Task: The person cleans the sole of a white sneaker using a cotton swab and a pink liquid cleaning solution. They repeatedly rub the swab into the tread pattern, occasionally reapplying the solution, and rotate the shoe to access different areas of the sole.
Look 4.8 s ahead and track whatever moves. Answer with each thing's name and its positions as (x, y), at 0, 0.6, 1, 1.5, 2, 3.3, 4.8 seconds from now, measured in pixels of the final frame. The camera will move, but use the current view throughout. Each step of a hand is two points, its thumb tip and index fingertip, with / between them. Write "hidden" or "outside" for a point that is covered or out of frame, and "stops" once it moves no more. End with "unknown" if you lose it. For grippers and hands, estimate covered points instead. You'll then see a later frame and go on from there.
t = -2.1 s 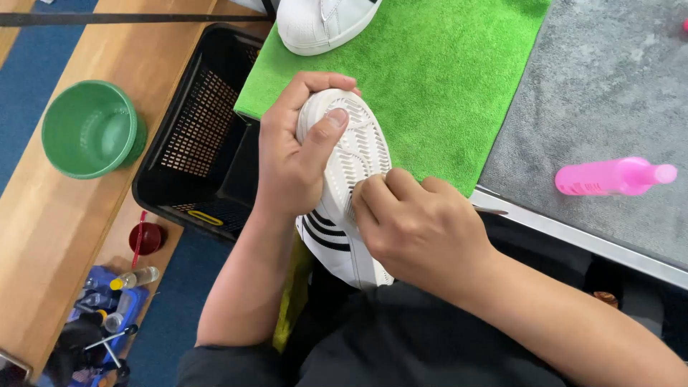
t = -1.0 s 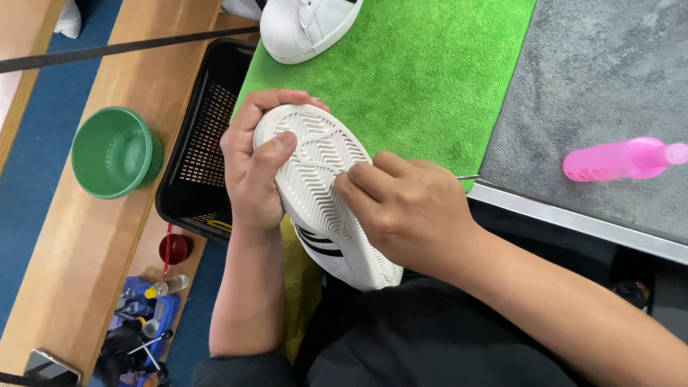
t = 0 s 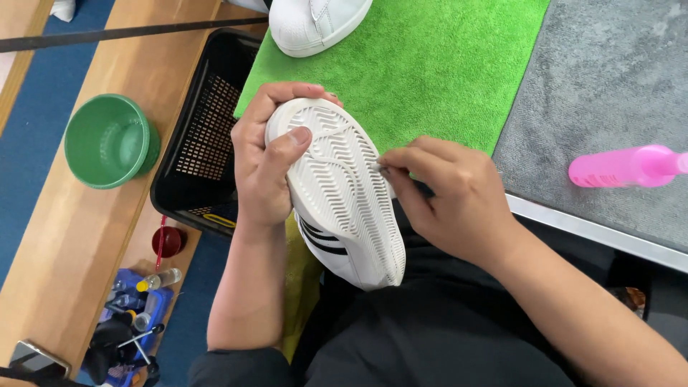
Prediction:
cotton swab with white tissue wad: (383, 168) (478, 190) (340, 193) (474, 181) (347, 179) (386, 169) (356, 204)
right hand: (387, 169)/(382, 166) (361, 182)/(364, 195) (352, 185)/(356, 198) (356, 176)/(360, 198) (352, 175)/(355, 178) (391, 161)/(388, 165) (363, 207)/(367, 213)

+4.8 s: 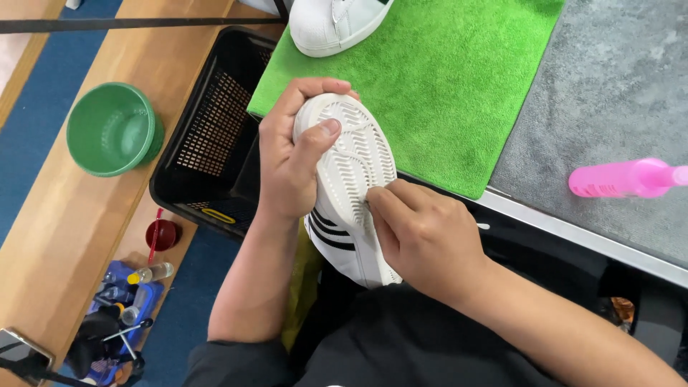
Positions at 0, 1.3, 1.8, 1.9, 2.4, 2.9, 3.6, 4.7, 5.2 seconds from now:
cotton swab with white tissue wad: (368, 201) (371, 198) (359, 193) (360, 192) (373, 194) (359, 189) (356, 212) (472, 230) (486, 224)
left hand: (334, 122)/(345, 94) (338, 122)/(350, 93) (340, 122)/(354, 95) (340, 121)/(351, 94) (341, 122)/(353, 93) (339, 122)/(351, 94) (338, 131)/(350, 97) (306, 158)/(324, 114) (328, 139)/(344, 103)
right hand: (374, 204)/(378, 210) (376, 198)/(386, 209) (367, 195)/(373, 201) (368, 193)/(374, 199) (381, 195)/(380, 198) (368, 190)/(374, 196) (361, 207)/(357, 208) (371, 231)/(371, 244) (372, 231)/(376, 235)

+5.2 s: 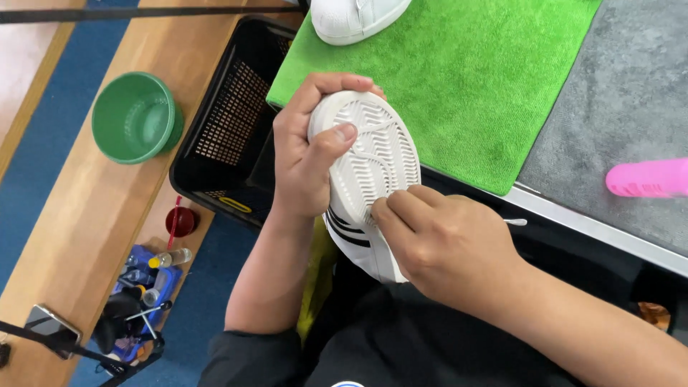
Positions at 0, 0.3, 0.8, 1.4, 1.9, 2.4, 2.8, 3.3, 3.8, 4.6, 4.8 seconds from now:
cotton swab with white tissue wad: (515, 221) (511, 224) (515, 221) (383, 208) (391, 211) (400, 212) (398, 197) (396, 190) (421, 196) (394, 187) (398, 183)
left hand: (349, 128)/(366, 90) (351, 130)/(367, 92) (352, 129)/(366, 91) (353, 125)/(368, 88) (353, 129)/(366, 89) (355, 130)/(369, 88) (350, 132)/(365, 93) (360, 131)/(368, 91) (356, 132)/(367, 92) (358, 129)/(367, 91) (364, 130)/(372, 91)
right hand: (391, 225)/(396, 229) (387, 235)/(393, 242) (395, 214)/(405, 221) (388, 214)/(390, 218) (399, 211)/(397, 217) (403, 209)/(400, 216) (404, 197)/(409, 202) (404, 193)/(419, 207) (418, 188)/(415, 199) (400, 189)/(411, 198) (405, 190)/(427, 203)

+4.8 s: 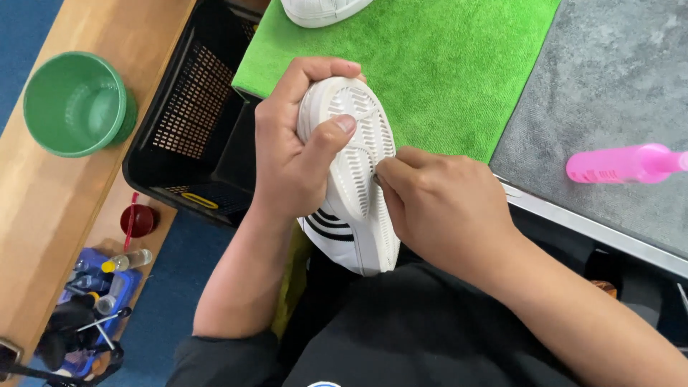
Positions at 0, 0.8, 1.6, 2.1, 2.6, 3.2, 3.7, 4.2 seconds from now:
cotton swab with white tissue wad: (376, 177) (374, 176) (386, 181) (374, 174) (378, 175) (416, 191) (502, 214) (489, 213)
left hand: (346, 122)/(353, 81) (338, 123)/(348, 81) (334, 121)/(345, 80) (344, 124)/(351, 82) (353, 128)/(362, 86) (312, 142)/(328, 91) (305, 140)/(319, 91) (313, 140)/(331, 88)
right hand: (383, 184)/(404, 197) (379, 177)/(382, 185) (383, 173)/(380, 182) (381, 176)/(397, 189) (386, 178)/(406, 193) (417, 176)/(390, 176) (378, 198)/(393, 203) (382, 200)/(378, 204)

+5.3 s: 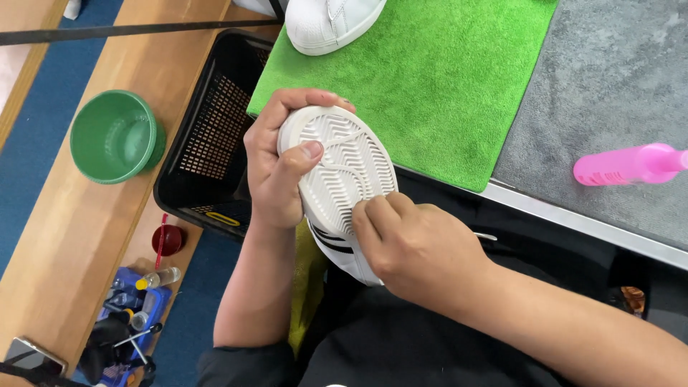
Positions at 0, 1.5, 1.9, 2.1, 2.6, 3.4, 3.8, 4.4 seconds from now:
white sneaker with black stripes: (340, 191) (345, 186) (355, 185) stops
cotton swab with white tissue wad: (485, 236) (492, 238) (378, 208) (379, 196) (377, 208) (376, 210) (377, 208) (365, 220)
left hand: (317, 150)/(330, 106) (319, 145)/(332, 102) (340, 127)/(348, 93) stops
right hand: (372, 224)/(372, 226) (383, 228)/(381, 232) (402, 203)/(400, 217) (404, 198)/(401, 210) (384, 208)/(388, 216) (385, 210)/(390, 216) (385, 209)/(390, 216) (372, 221)/(384, 225)

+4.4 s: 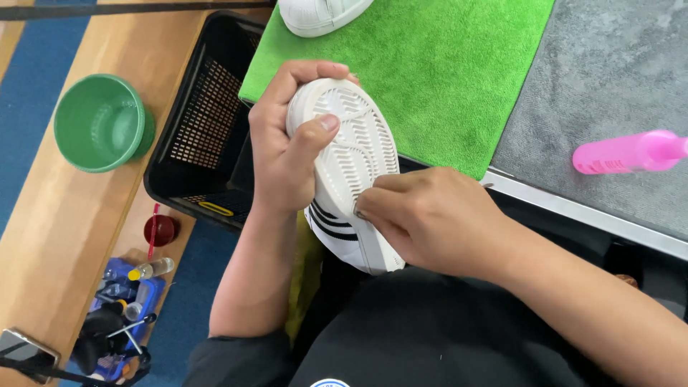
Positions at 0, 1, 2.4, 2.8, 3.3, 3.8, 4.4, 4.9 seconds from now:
white sneaker with black stripes: (347, 175) (341, 204) (390, 198) (381, 193) (378, 174) stops
cotton swab with white tissue wad: (359, 213) (540, 227) (532, 220) (527, 222) (485, 254) (524, 261) (533, 240) (530, 247)
left hand: (332, 119)/(341, 78) (247, 111)/(326, 86) (449, 87)/(455, 69) (403, 130)/(396, 59) (507, 280)/(483, 246) (503, 261)/(516, 252) (528, 240)/(536, 235) (532, 243)/(541, 238)
right hand: (366, 214)/(378, 218) (550, 224)/(531, 220) (537, 232)/(522, 215) (519, 233)/(518, 214) (491, 261)/(480, 252) (505, 259)/(499, 251) (534, 240)/(524, 234) (530, 252)/(519, 241)

